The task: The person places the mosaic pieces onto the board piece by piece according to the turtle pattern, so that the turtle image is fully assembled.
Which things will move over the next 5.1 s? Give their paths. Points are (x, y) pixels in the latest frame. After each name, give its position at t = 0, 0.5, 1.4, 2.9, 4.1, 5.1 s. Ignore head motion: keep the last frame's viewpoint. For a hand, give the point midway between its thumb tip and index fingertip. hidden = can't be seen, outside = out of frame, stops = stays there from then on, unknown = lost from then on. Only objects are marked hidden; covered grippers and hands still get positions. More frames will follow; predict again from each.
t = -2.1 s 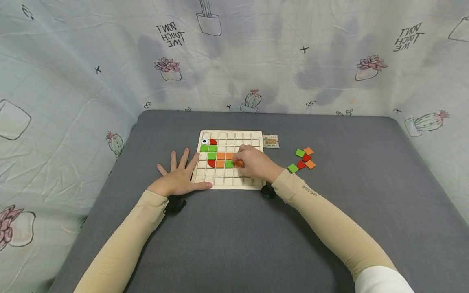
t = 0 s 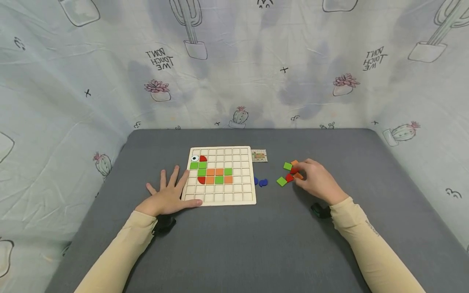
orange square tile: (299, 176) (299, 176) (301, 176) (253, 162) (237, 168) (237, 171)
right hand: (292, 177) (293, 178) (295, 179) (248, 165) (232, 173) (236, 168)

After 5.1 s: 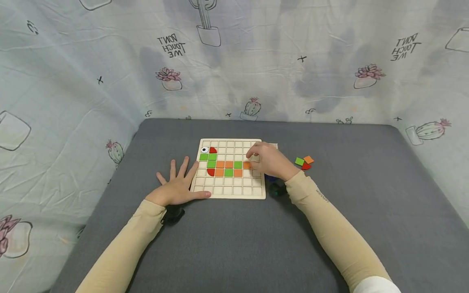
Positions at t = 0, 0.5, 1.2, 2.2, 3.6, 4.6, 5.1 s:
green square tile: (300, 161) (300, 161) (300, 161) (299, 161) (280, 158) (247, 171) (248, 172)
right hand: (247, 162) (274, 155) (291, 158) (294, 161) (274, 159) (240, 175) (242, 175)

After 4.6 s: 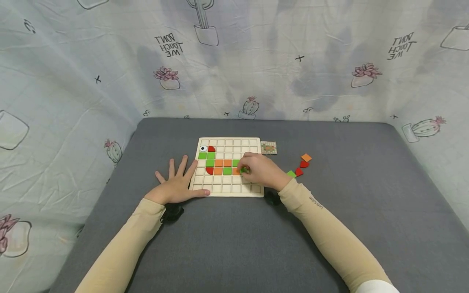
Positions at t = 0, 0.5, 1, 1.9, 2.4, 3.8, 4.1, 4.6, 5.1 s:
right hand: (239, 173) (240, 174) (242, 174) (255, 162) (283, 148) (281, 175) (283, 175) (285, 175) (281, 177)

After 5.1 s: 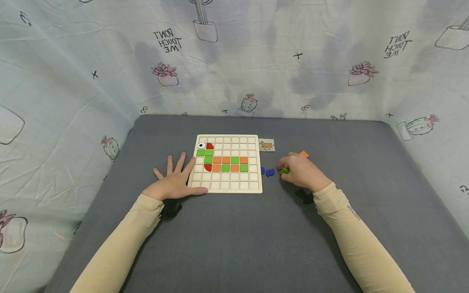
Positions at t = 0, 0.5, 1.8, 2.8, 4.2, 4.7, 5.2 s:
green square tile: (284, 171) (275, 168) (226, 151) stops
right hand: (279, 174) (269, 171) (220, 153) (233, 154) (297, 149) (300, 152) (300, 153)

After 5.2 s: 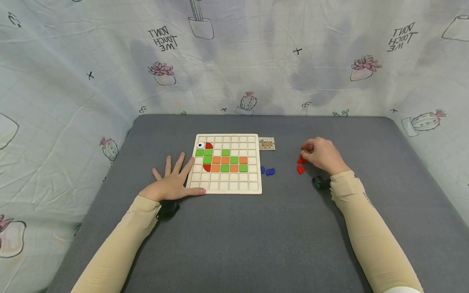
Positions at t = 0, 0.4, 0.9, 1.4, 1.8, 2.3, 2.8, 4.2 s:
orange square tile: (306, 151) (306, 151) (301, 150) (272, 148) (248, 148) (235, 148) (235, 151) (234, 153)
right hand: (301, 152) (302, 153) (297, 152) (266, 151) (240, 153) (229, 153) (229, 153) (270, 157)

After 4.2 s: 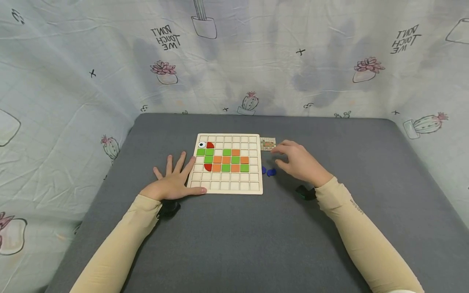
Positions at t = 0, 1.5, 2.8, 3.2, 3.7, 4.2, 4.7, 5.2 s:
red quarter-circle tile: hidden (301, 169) (296, 170) (285, 166) (249, 156) (227, 151) (218, 151) (218, 152)
right hand: (272, 158) (298, 172) (294, 173) (280, 169) (244, 160) (221, 155) (213, 153) (214, 153)

